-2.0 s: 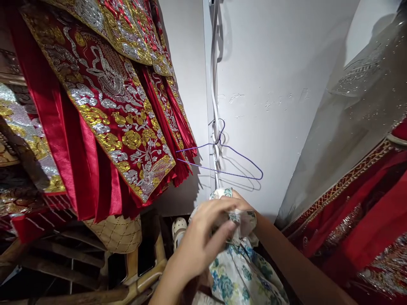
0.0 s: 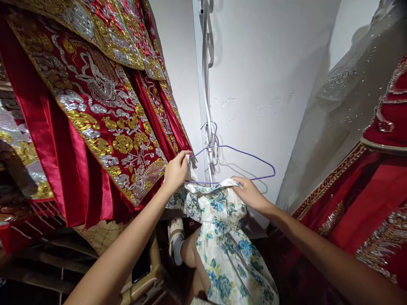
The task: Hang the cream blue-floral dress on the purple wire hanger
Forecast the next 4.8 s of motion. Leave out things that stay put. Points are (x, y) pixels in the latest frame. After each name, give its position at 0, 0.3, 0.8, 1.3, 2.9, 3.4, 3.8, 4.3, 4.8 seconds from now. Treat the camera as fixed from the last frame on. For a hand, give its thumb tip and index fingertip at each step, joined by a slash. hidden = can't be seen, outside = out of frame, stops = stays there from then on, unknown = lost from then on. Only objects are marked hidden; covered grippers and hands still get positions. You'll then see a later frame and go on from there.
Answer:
cream blue-floral dress: (224, 237) (226, 227) (237, 215) (230, 212) hidden hidden (205, 234) (201, 234) (215, 233)
purple wire hanger: (226, 164) (220, 162) (213, 152) (214, 153) hidden hidden (201, 160) stops
right hand: (231, 187)/(230, 192) (256, 178)/(263, 152) (248, 161)/(244, 167) (259, 168)/(250, 167) (213, 272)/(197, 225) (226, 231)/(226, 237) (213, 212)/(222, 225) (209, 222)/(215, 235) (219, 219)/(225, 225)

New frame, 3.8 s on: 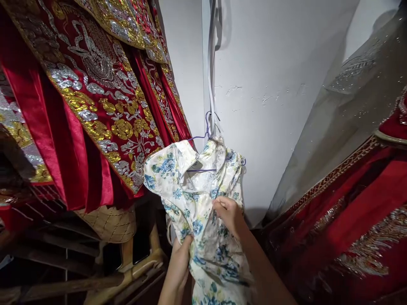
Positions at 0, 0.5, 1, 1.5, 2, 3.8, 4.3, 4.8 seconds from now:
cream blue-floral dress: (203, 220) (200, 221) (214, 219) (209, 215) (210, 223) (221, 250) (212, 226) (211, 229)
left hand: (195, 233)/(195, 222) (181, 218)/(164, 208) (217, 217)/(220, 221) (219, 232)/(220, 236) (192, 141)/(195, 144) (216, 225)/(224, 223) (176, 181)/(182, 185) (161, 203)/(162, 208)
right hand: (213, 200)/(221, 213) (209, 210)/(214, 222) (218, 207)/(224, 212) (213, 147)/(215, 153) (212, 167)/(216, 171) (245, 255)/(242, 248) (235, 165)/(229, 160) (229, 171)/(232, 175)

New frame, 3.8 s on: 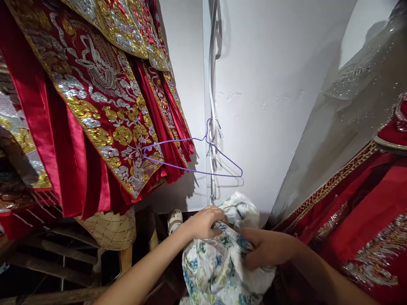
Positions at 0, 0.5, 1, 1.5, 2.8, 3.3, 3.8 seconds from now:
cream blue-floral dress: (223, 258) (213, 232) (212, 236) (213, 235) (227, 214) (223, 206) (164, 237)
purple wire hanger: (197, 158) (197, 158) (197, 158) (216, 159) (207, 145) (203, 144) (132, 156)
left hand: (217, 232)/(226, 230) (177, 186)/(183, 190) (162, 209)/(163, 213) (165, 187)/(168, 191) (181, 152)/(183, 153) (180, 154)/(178, 157) (157, 141)/(182, 154)
right hand: (248, 264)/(244, 257) (236, 170)/(230, 165) (230, 175)/(234, 180) (230, 177)/(236, 182) unknown

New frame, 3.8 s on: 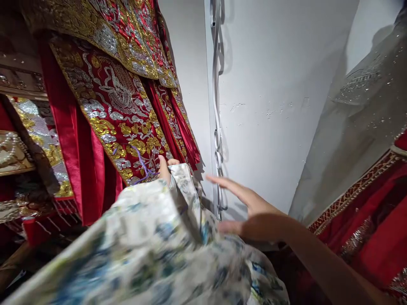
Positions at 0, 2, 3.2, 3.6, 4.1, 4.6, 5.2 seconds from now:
cream blue-floral dress: (172, 250) (214, 238) (217, 234) (218, 239) (214, 239) (223, 239) (221, 237)
purple wire hanger: (143, 168) (224, 166) stops
right hand: (221, 228)/(208, 176) (258, 187)/(251, 163) (216, 212)/(218, 216) (220, 215)/(220, 220) (216, 214)/(217, 216) (229, 224)/(228, 228) (224, 228)/(227, 240)

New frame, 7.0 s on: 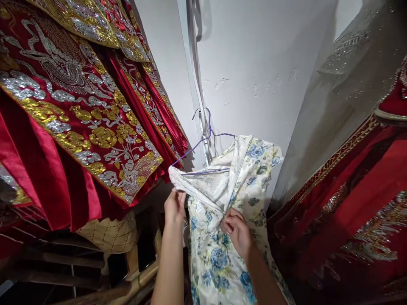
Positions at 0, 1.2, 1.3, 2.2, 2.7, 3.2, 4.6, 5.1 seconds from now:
cream blue-floral dress: (226, 220) (227, 240) (230, 236) (233, 216) (223, 226) (228, 226) (225, 213) (230, 214)
purple wire hanger: (210, 152) (210, 152) (210, 152) (210, 152) (210, 152) (210, 152) (207, 147) (213, 144)
left hand: (182, 186)/(182, 190) (213, 227)/(215, 231) (209, 229)/(207, 232) (184, 195)/(183, 189) (174, 203)/(173, 206) (167, 199)/(169, 204) (184, 145)/(184, 132) (190, 144)/(191, 149)
right hand: (224, 215)/(229, 224) (246, 207)/(233, 203) (261, 205)/(249, 196) (242, 143)/(244, 144) (240, 161)/(242, 161) unknown

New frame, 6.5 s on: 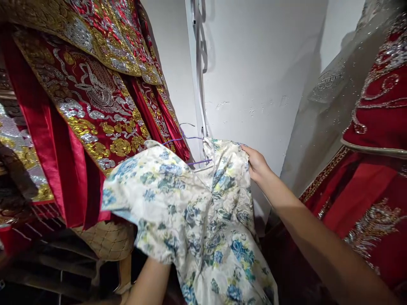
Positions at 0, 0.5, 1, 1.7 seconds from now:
cream blue-floral dress: (200, 216) (211, 231) (206, 236) (201, 240)
right hand: (240, 144)/(239, 149) (255, 188)/(260, 183) (212, 208)/(218, 221) (210, 224)/(216, 238)

